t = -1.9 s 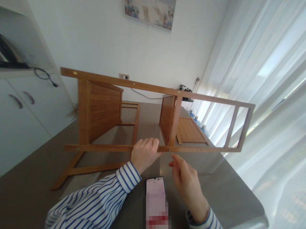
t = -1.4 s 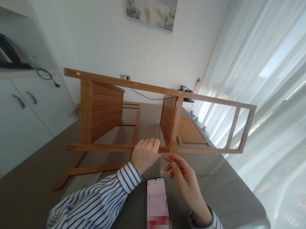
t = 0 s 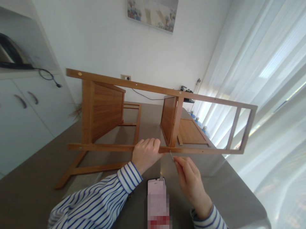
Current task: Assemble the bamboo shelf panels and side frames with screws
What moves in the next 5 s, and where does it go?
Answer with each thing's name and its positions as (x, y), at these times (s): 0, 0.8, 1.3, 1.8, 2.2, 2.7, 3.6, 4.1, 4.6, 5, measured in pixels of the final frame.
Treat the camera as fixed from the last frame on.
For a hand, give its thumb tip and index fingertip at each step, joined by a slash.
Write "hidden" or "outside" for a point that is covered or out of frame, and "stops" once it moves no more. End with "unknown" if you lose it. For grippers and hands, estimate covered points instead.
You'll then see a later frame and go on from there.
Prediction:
right hand: (179, 166)/(173, 159) (173, 165)/(169, 158) (173, 163)/(169, 160) (177, 160)/(173, 156) (176, 165)/(172, 158) (174, 162)/(169, 156) (174, 159)/(170, 155) (176, 163)/(171, 157) (176, 165)/(171, 158) (172, 162)/(168, 158)

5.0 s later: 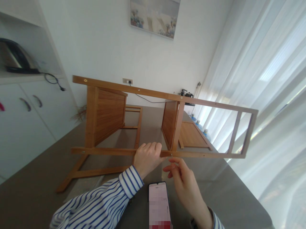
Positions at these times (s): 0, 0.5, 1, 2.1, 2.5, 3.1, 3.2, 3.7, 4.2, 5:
right hand: (174, 167)/(169, 162) (175, 172)/(170, 161) (171, 169)/(169, 162) (175, 161)/(177, 173) (179, 161)/(173, 172) (180, 171)/(173, 163) (180, 170)/(173, 163) (178, 169)/(173, 163) (175, 162)/(171, 159) (171, 169)/(171, 167)

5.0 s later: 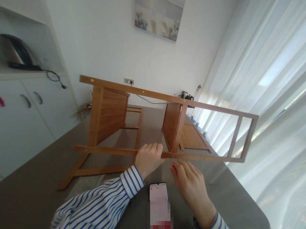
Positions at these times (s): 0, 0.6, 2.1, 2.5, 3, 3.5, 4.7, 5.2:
right hand: (173, 168)/(173, 166) (177, 163)/(177, 174) (175, 163)/(172, 161) (175, 173)/(171, 165) (178, 164)/(177, 161) (177, 170)/(173, 165) (171, 172)/(169, 165) (173, 166)/(172, 173)

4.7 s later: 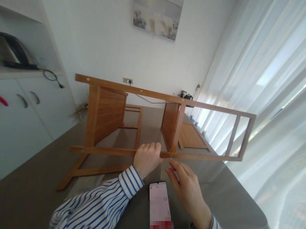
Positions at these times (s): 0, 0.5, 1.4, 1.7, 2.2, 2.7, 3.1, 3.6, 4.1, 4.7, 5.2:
silver hex key: (172, 162) (171, 160) (172, 161) (171, 161) (171, 161) (172, 162) (172, 162) (172, 161) (172, 163) (171, 163) (178, 175)
right hand: (170, 172)/(168, 164) (172, 166)/(171, 172) (181, 166)/(176, 162) (178, 175)/(172, 167) (174, 168)/(170, 167) (176, 166)/(176, 163) (176, 164)/(176, 161) (174, 165)/(172, 162) (174, 163)/(175, 162) (172, 163)/(169, 161) (187, 188)/(182, 187)

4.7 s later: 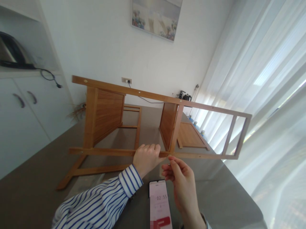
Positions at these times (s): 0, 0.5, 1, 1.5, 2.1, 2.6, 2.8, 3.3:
bamboo side frame with two attached shelves: (176, 128) (175, 126) (175, 117) (174, 107) (171, 108) (166, 112) (165, 115) (160, 131)
silver hex key: (171, 161) (177, 173) (182, 182) stops
left hand: (166, 155)/(155, 153) (166, 157)/(154, 152) (168, 150)/(153, 144) (171, 138)/(153, 132) (173, 142)/(161, 136) (162, 147)/(157, 139) (161, 150)/(157, 141) (157, 167)/(151, 165)
right hand: (172, 161)/(169, 160) (186, 186)/(181, 185) (193, 167)/(193, 160) (192, 142)/(191, 131) (187, 144)/(187, 133) (192, 151)/(191, 141) (222, 146)/(223, 138) (226, 144)/(223, 149)

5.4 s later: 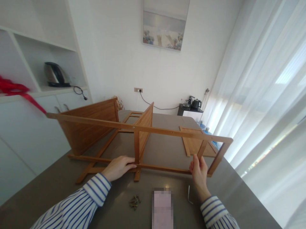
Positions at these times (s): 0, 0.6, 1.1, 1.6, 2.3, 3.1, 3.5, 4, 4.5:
small bamboo shelf panel: (197, 142) (197, 142) (197, 142) (197, 142) (198, 142) (203, 141) (203, 138) (199, 135) (196, 138)
left hand: (136, 165)/(136, 166) (136, 167)/(137, 163) (136, 195)/(136, 192) (153, 179)/(154, 176) (158, 169)/(160, 169) (159, 170)/(159, 172) (161, 171)/(161, 172) (161, 171)/(160, 173) (164, 171)/(163, 169)
right hand: (195, 156)/(195, 164) (193, 157)/(190, 163) (193, 160)/(192, 163) (219, 171)/(215, 172) (219, 159)/(220, 161) (228, 149)/(229, 149) (227, 139)/(227, 138) (220, 136)/(220, 138) (208, 134)/(210, 136)

